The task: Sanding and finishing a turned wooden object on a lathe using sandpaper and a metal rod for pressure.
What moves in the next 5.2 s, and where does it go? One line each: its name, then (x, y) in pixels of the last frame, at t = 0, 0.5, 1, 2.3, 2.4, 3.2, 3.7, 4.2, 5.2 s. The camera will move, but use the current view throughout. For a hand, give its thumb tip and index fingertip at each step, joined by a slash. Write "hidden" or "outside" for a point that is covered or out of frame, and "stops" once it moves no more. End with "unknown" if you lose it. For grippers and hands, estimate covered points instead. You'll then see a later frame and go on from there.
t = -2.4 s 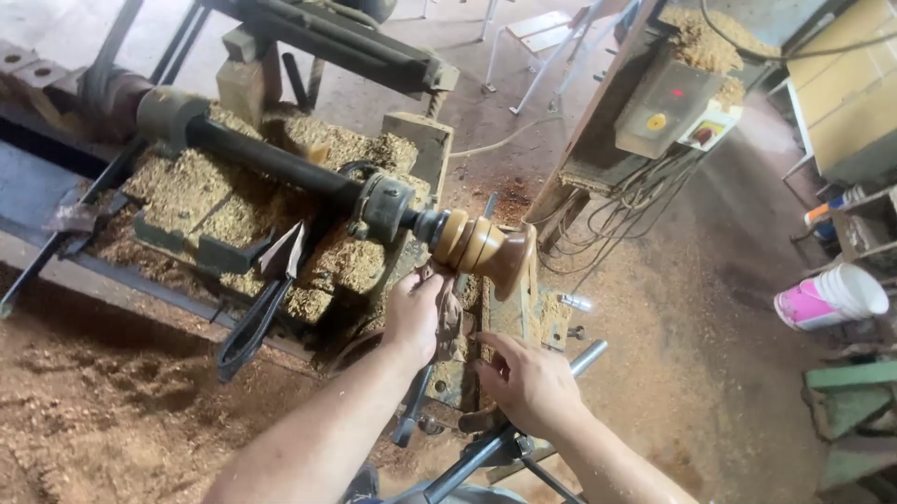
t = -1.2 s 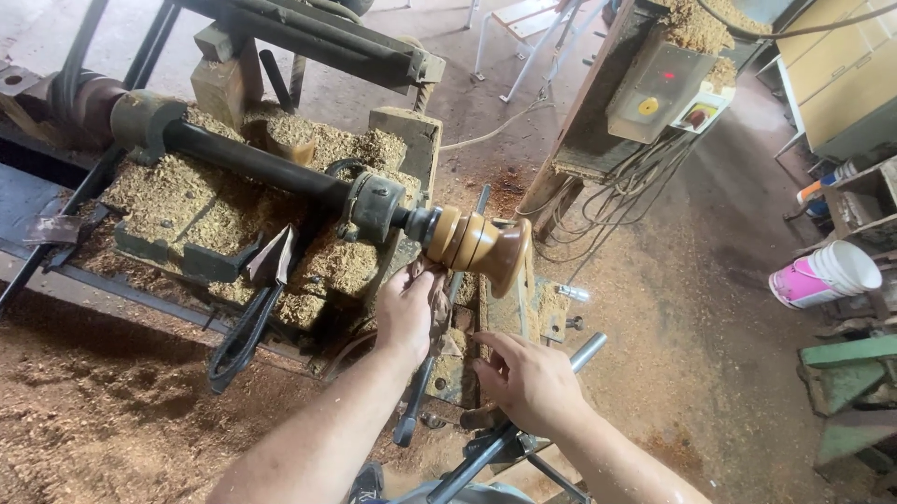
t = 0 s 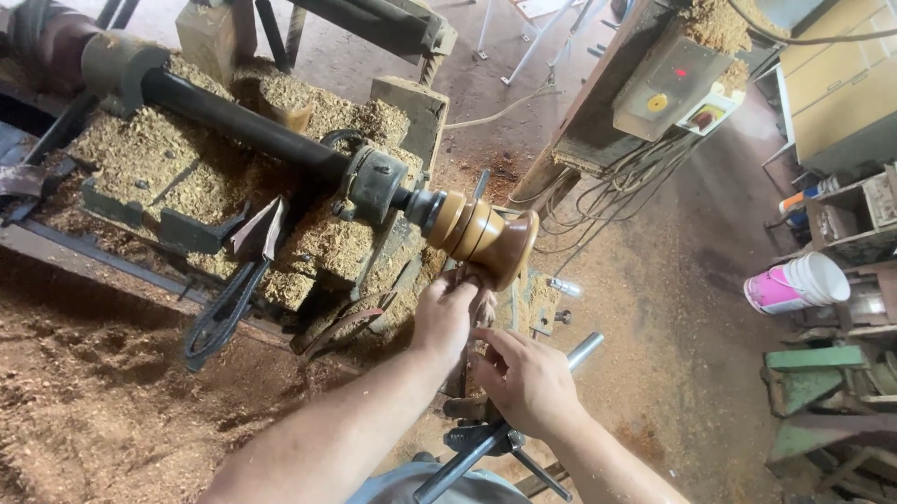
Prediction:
pinkish-brown stained cloth: (478, 298) (477, 283) (484, 301) (527, 305) (522, 301) (514, 303) (525, 279) (536, 282) (516, 437)
left hand: (471, 286)/(478, 289) (480, 300)/(482, 316) (492, 301)/(497, 316) (524, 313)/(523, 303) (519, 315)/(520, 304) (508, 323)/(512, 338) (450, 371)/(453, 373) (445, 404)/(454, 407) (540, 439)/(534, 419)
right hand: (478, 360)/(474, 335) (481, 359)/(480, 340) (482, 357)/(481, 336) (494, 354)/(496, 345) (510, 334)/(519, 333) (522, 309)/(510, 317) (526, 286)/(508, 285) (537, 290)/(520, 300) (569, 442)/(555, 421)

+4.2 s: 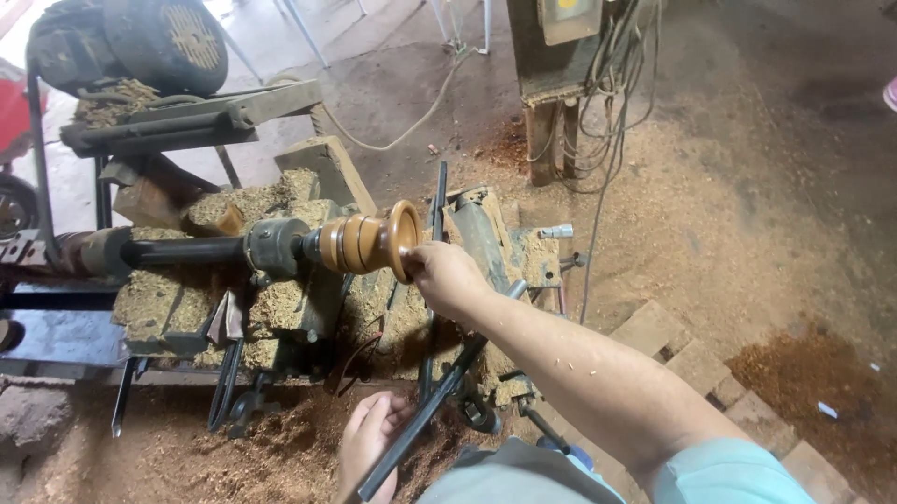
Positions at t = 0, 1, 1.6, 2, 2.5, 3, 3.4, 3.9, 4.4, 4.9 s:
pinkish-brown stained cloth: (412, 262) (330, 419) (346, 405) (362, 399) (364, 396) (364, 392) stops
left hand: (383, 400)/(403, 398) (388, 410)/(391, 393) (381, 404)/(379, 393) (392, 401)/(389, 412) (396, 395)/(392, 411) (393, 399)/(394, 416) (390, 396)/(395, 415) (393, 393)/(394, 418) (392, 391)/(394, 413) (388, 388)/(392, 410)
right hand: (414, 269)/(407, 284) (342, 410)/(335, 396) (395, 260)/(366, 225) (401, 218)/(393, 207) (407, 234)/(407, 234) (400, 239)/(398, 223) (398, 239)/(399, 226) (419, 235)/(415, 230) (420, 233)/(408, 213) (415, 211)/(400, 205)

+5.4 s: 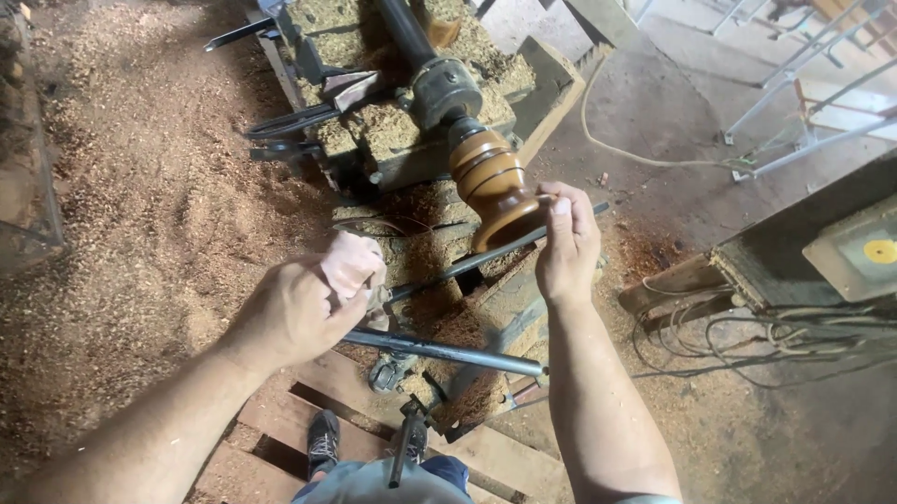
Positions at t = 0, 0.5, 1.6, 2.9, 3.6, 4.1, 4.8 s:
pinkish-brown stained cloth: (353, 266) (360, 262) (463, 223) (466, 228) (463, 223) (459, 226) (469, 246)
left hand: (364, 296)/(347, 307) (362, 294)/(349, 303) (439, 231)/(420, 260) (455, 244)/(456, 253) (447, 239)/(451, 245) (453, 248)/(443, 264) (458, 263)/(441, 275)
right hand: (565, 201)/(543, 186) (549, 188)/(526, 193) (420, 302)/(434, 286) (382, 284)/(429, 273) (378, 275)/(429, 267) (388, 274)/(440, 256) (401, 277)/(434, 270)

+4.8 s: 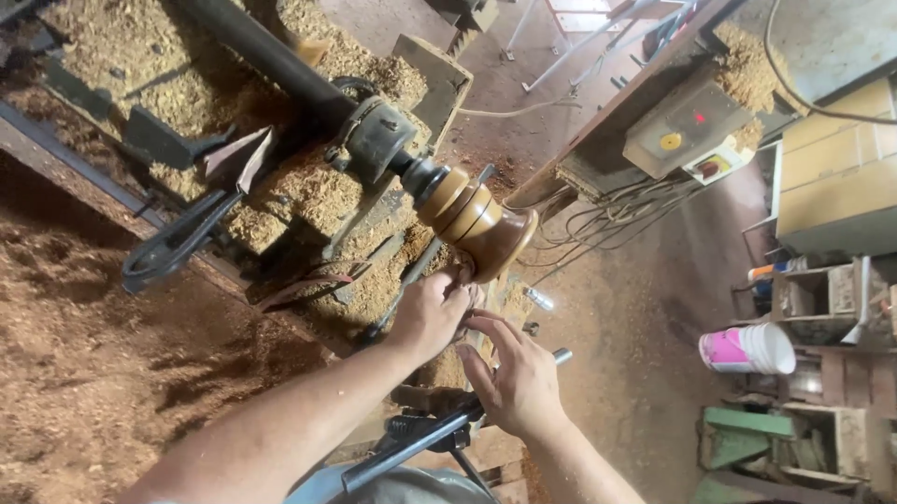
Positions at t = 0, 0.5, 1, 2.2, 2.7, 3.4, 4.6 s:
pinkish-brown stained cloth: (464, 277) (497, 293) (480, 291) (491, 224) (475, 218) (456, 203) (456, 206)
left hand: (460, 296)/(455, 315) (485, 309)/(485, 317) (461, 328)/(484, 286) (458, 274)/(491, 238) (441, 252)/(469, 221) (415, 227)/(444, 199) (416, 249)/(440, 212)
right hand: (461, 349)/(469, 322) (476, 348)/(513, 289) (523, 262)/(537, 260) (504, 213)/(512, 201) (490, 202)/(495, 192) (468, 176)/(478, 168) (449, 184)/(467, 178)

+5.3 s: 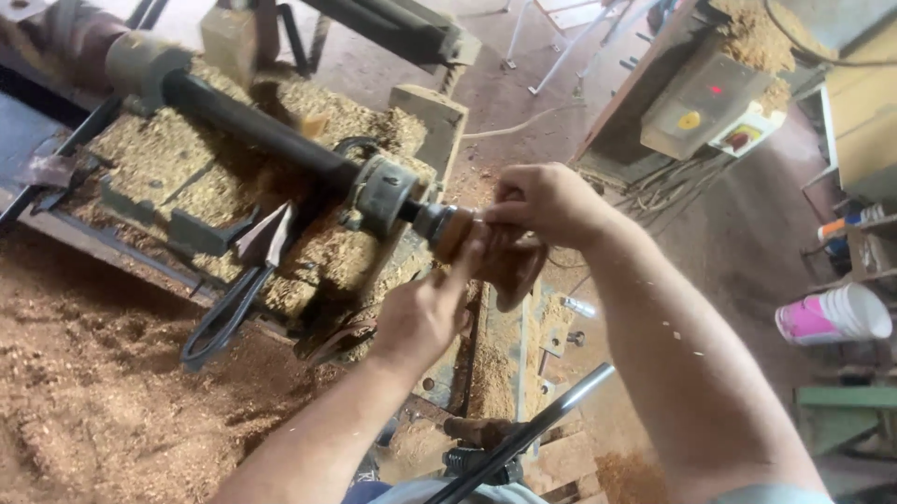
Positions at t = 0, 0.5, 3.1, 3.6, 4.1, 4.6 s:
pinkish-brown stained cloth: (491, 245) (494, 353) hidden (467, 410) (475, 406) (475, 409)
left hand: (460, 288)/(480, 247) (476, 292)/(502, 260) (484, 251)/(493, 247) (510, 240)/(501, 251) (510, 299)/(530, 246) (555, 282)/(562, 238)
right hand: (489, 225)/(502, 217) (513, 427)/(520, 418) (476, 381)/(472, 357) (487, 420)/(507, 421) (495, 425)/(502, 417) (496, 423)/(504, 415)

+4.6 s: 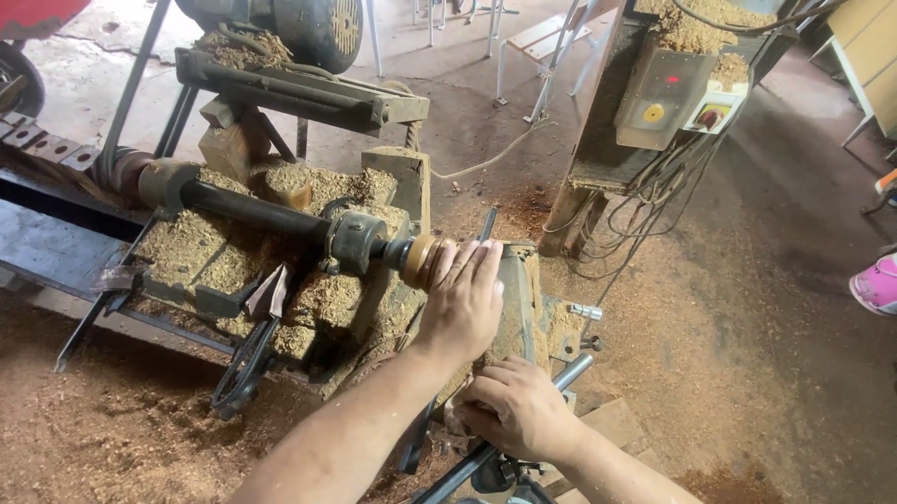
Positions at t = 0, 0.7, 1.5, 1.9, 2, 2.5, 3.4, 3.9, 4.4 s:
pinkish-brown stained cloth: (460, 412) (462, 416) (479, 423) (474, 409) (473, 406) (467, 389) stops
left hand: (498, 281)/(496, 243) (491, 269)/(498, 245) (503, 269)/(514, 276) (511, 271)/(523, 253) (487, 273)/(501, 256) (439, 364)/(453, 353) (430, 452)/(435, 443) (410, 493)/(428, 482) (395, 459)/(398, 424)
right hand: (455, 411)/(464, 405) (454, 419)/(469, 411) (457, 416)/(467, 408) (487, 355)/(497, 354) (481, 350)/(496, 320) (474, 347)/(482, 308) (474, 353)/(479, 302) (465, 349)/(475, 312) (501, 382)/(494, 356)

